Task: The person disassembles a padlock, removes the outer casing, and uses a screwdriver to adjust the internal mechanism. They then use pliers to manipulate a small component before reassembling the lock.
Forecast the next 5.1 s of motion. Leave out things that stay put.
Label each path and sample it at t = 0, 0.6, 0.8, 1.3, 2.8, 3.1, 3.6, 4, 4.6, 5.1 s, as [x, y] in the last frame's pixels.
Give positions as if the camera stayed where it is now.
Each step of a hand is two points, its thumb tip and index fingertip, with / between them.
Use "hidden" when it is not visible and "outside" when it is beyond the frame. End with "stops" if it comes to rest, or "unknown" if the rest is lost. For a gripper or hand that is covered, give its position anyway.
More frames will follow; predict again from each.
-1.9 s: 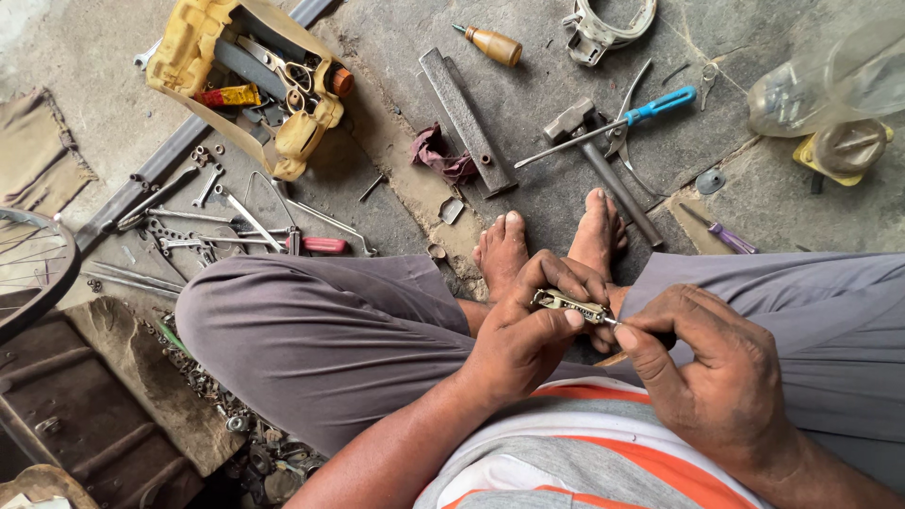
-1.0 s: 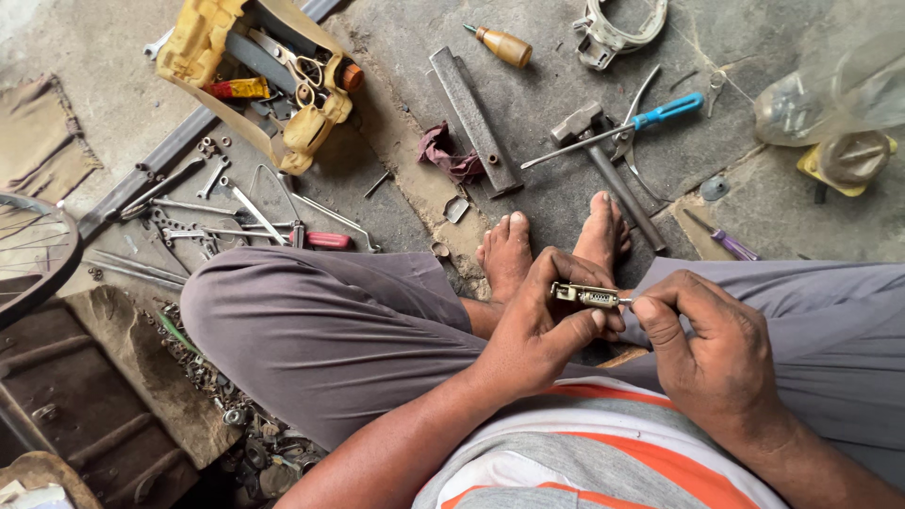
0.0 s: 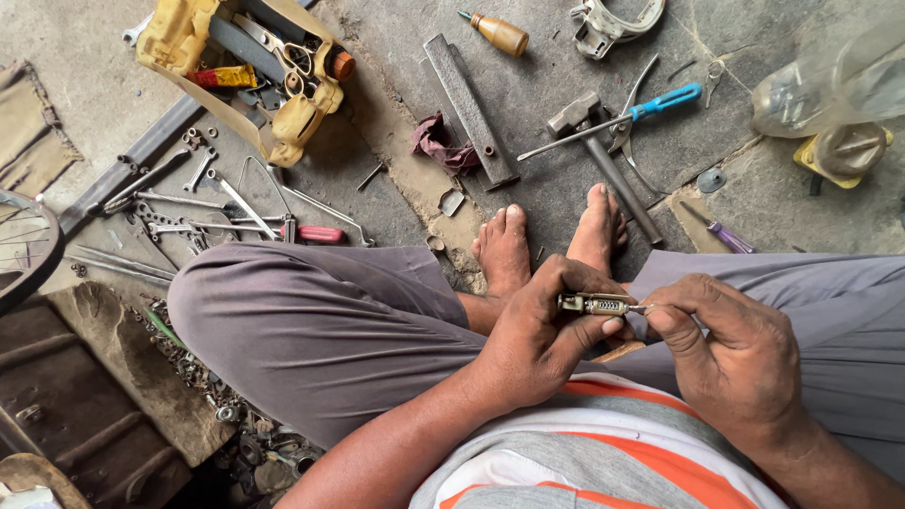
brass lock mechanism: [594, 304] [596, 303] [594, 302] [595, 309] [580, 306] [578, 306] [526, 275] [569, 293] stops
silver key: [641, 307] [640, 307] [642, 305] [657, 312] [642, 315] [638, 315] [743, 275] [678, 288] [649, 297] [639, 298]
left hand: [612, 322]/[601, 295] [611, 320]/[602, 295] [611, 318]/[600, 293] [618, 331]/[614, 299] [618, 330]/[596, 296] [611, 328]/[588, 300] [551, 283]/[529, 244] [606, 315]/[583, 288] [603, 305]/[610, 297] [602, 304]/[604, 299]
right hand: [650, 314]/[651, 310] [658, 300]/[649, 319] [651, 309]/[649, 308] [650, 321]/[651, 307] [642, 319]/[644, 305] [637, 322]/[643, 308] [770, 288]/[775, 284] [714, 293]/[694, 294] [678, 297]/[663, 304] [664, 299]/[658, 302]

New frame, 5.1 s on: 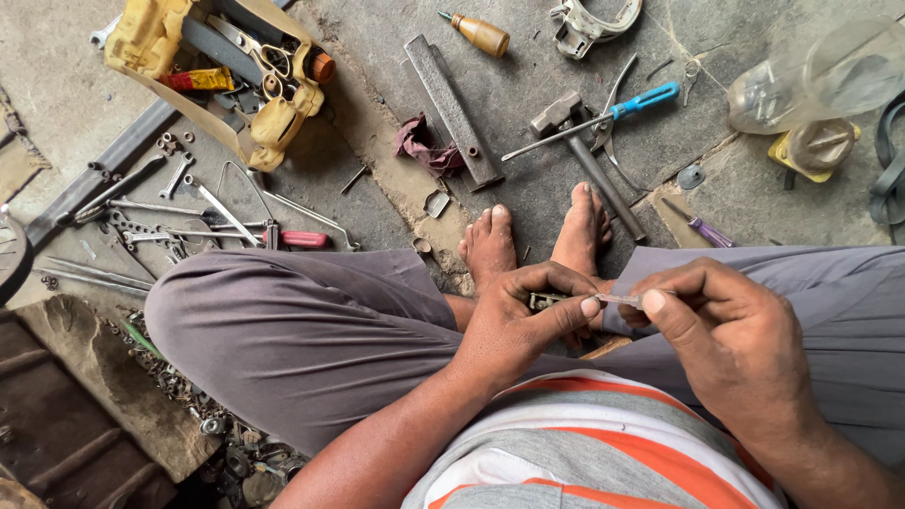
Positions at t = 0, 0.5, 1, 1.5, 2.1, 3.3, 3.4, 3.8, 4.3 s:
brass lock mechanism: [554, 301] [553, 299] [552, 301] [551, 301] [552, 302] [559, 276] [562, 277] [567, 280] [569, 284]
left hand: [590, 307]/[592, 301] [586, 303]/[586, 296] [588, 308]/[586, 299] [585, 308]/[583, 305] [585, 307]/[582, 308] [565, 297]/[567, 248] [563, 297]/[566, 245] [570, 304]/[579, 253] [569, 312]/[572, 249]
right hand: [651, 300]/[646, 302] [634, 318]/[641, 302] [633, 321]/[641, 305] [630, 324]/[639, 307] [632, 320]/[644, 303] [658, 299]/[657, 305] [656, 300]/[658, 305] [647, 304]/[658, 304] [649, 312]/[660, 300]

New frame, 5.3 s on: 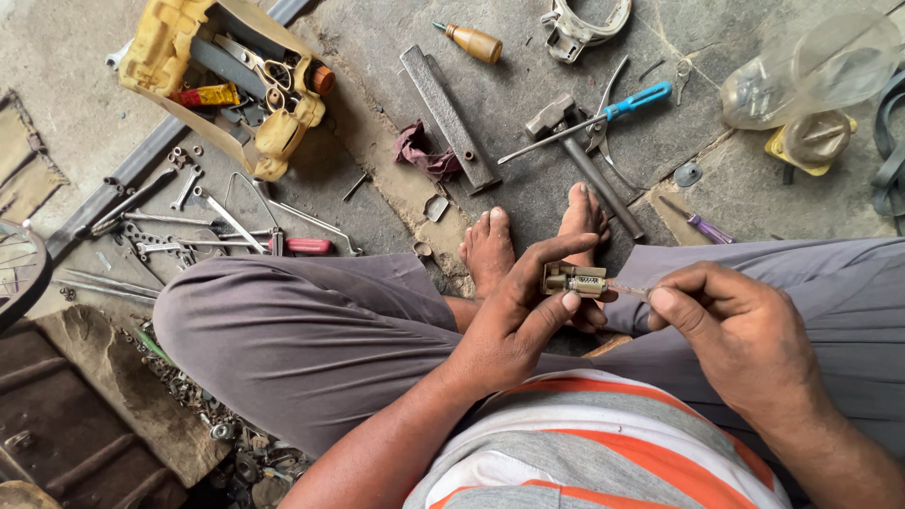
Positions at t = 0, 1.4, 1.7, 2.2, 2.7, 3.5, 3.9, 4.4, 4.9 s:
brass lock mechanism: [575, 280] [567, 289] [569, 295] [575, 300] [569, 289] [567, 295] [566, 293] [570, 297] [570, 301]
silver key: [632, 290] [629, 295] [628, 301] [629, 305] [607, 295] [611, 290] hidden hidden hidden
left hand: [578, 298]/[589, 242] [585, 307]/[580, 286] [587, 312]/[580, 289] [593, 317]/[592, 292] [587, 306]/[576, 290] stops
right hand: [659, 299]/[656, 299] [636, 308]/[640, 295] [630, 312]/[635, 302] [624, 317]/[627, 306] [617, 295]/[617, 299] [612, 311]/[628, 274] [596, 316]/[597, 288] stops

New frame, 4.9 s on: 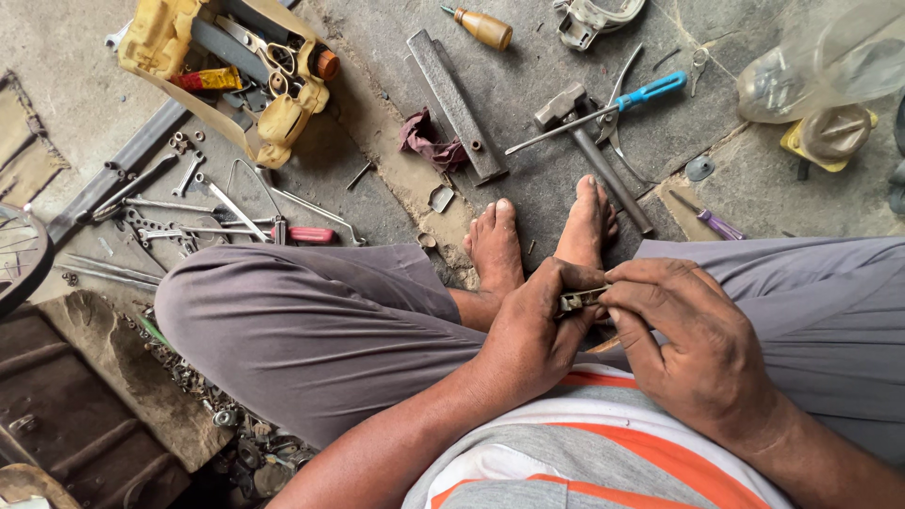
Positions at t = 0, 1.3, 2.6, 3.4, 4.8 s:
left hand: [594, 305]/[590, 283] [589, 311]/[596, 284] [599, 330]/[599, 306] [567, 289]/[596, 280] [576, 317]/[607, 278]
right hand: [610, 312]/[610, 293] [618, 303]/[621, 282] [618, 322]/[614, 292] [637, 315]/[639, 299] [639, 320]/[650, 299]

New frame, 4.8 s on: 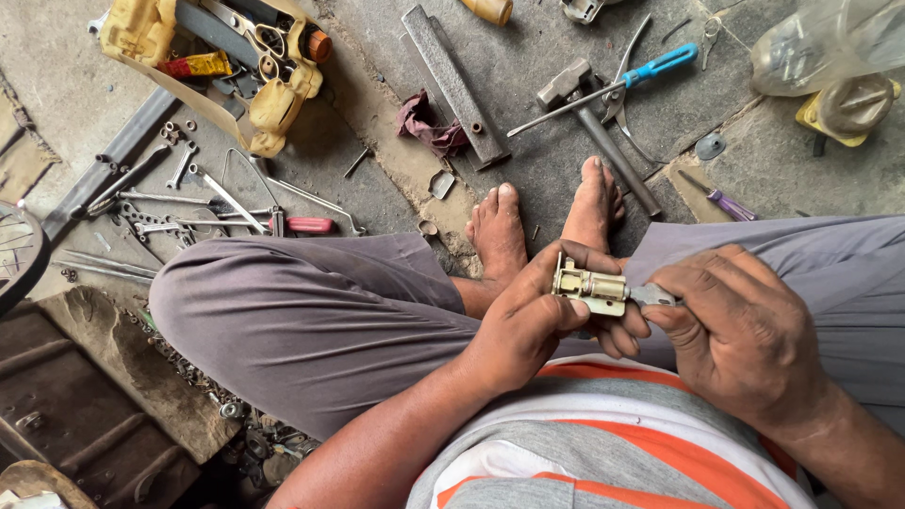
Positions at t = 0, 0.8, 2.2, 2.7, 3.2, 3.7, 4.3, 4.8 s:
brass lock mechanism: [590, 286] [590, 284] [607, 321] [604, 316] [605, 308] [593, 312] [593, 317] [600, 307]
silver key: [651, 294] [638, 292] [669, 337] [658, 328] [653, 321] [642, 338] [656, 352] [663, 332]
left hand: [577, 308]/[610, 266] [573, 292]/[613, 270] [606, 322]/[620, 321] [607, 321]/[617, 314] [607, 319]/[617, 308] [603, 327]/[615, 317] [603, 325]/[619, 316] [604, 317]/[619, 306]
right hand: [643, 310]/[655, 288] [638, 302]/[657, 302] [665, 346]/[678, 326] [664, 333]/[678, 331] [676, 313]/[672, 335] [662, 340]/[671, 364] [652, 358]/[667, 365] [656, 335]/[671, 333]

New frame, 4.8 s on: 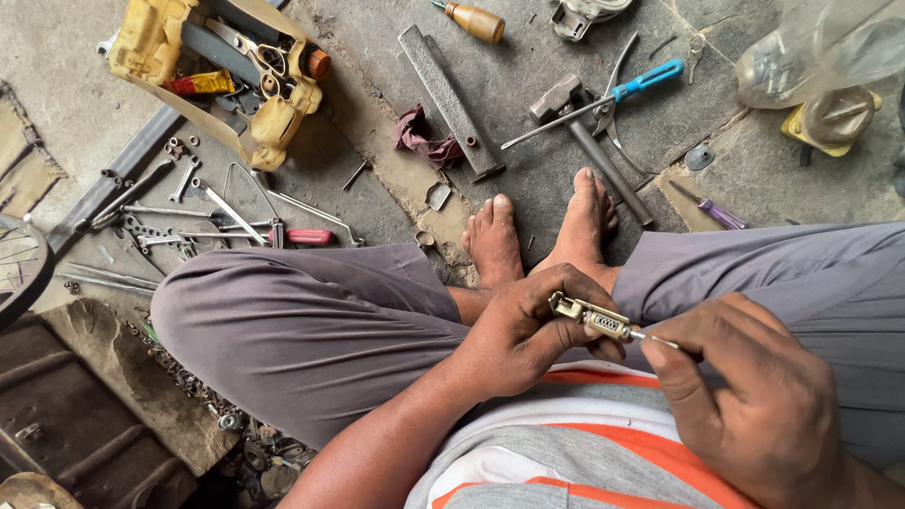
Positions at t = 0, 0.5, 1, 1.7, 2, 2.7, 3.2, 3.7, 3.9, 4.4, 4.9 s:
brass lock mechanism: [591, 315] [599, 316] [595, 306] [592, 313] [588, 314] [591, 301] [589, 305] [593, 307] [590, 302] stops
silver key: [652, 339] [645, 322] [642, 318] [649, 323] [641, 324] [637, 307] [635, 312] [637, 314] [634, 310] [649, 307] [649, 305]
left hand: [594, 325]/[609, 315] [589, 330]/[609, 309] [596, 319]/[608, 305] [568, 319]/[602, 307] [557, 321]/[601, 304] [593, 315]/[599, 296] [584, 311]/[597, 297] [586, 316]/[604, 302] [591, 313]/[601, 298] [584, 315]/[598, 296] [593, 318]/[603, 286]
right hand: [646, 343]/[660, 340] [666, 315]/[656, 339] [663, 310]/[650, 335] [644, 334]/[648, 316] [647, 334]/[648, 322] [651, 301]/[656, 332] [646, 318]/[645, 318] [656, 304]/[658, 335] [653, 306]/[656, 333] [639, 319]/[645, 303] [641, 310]/[644, 299]

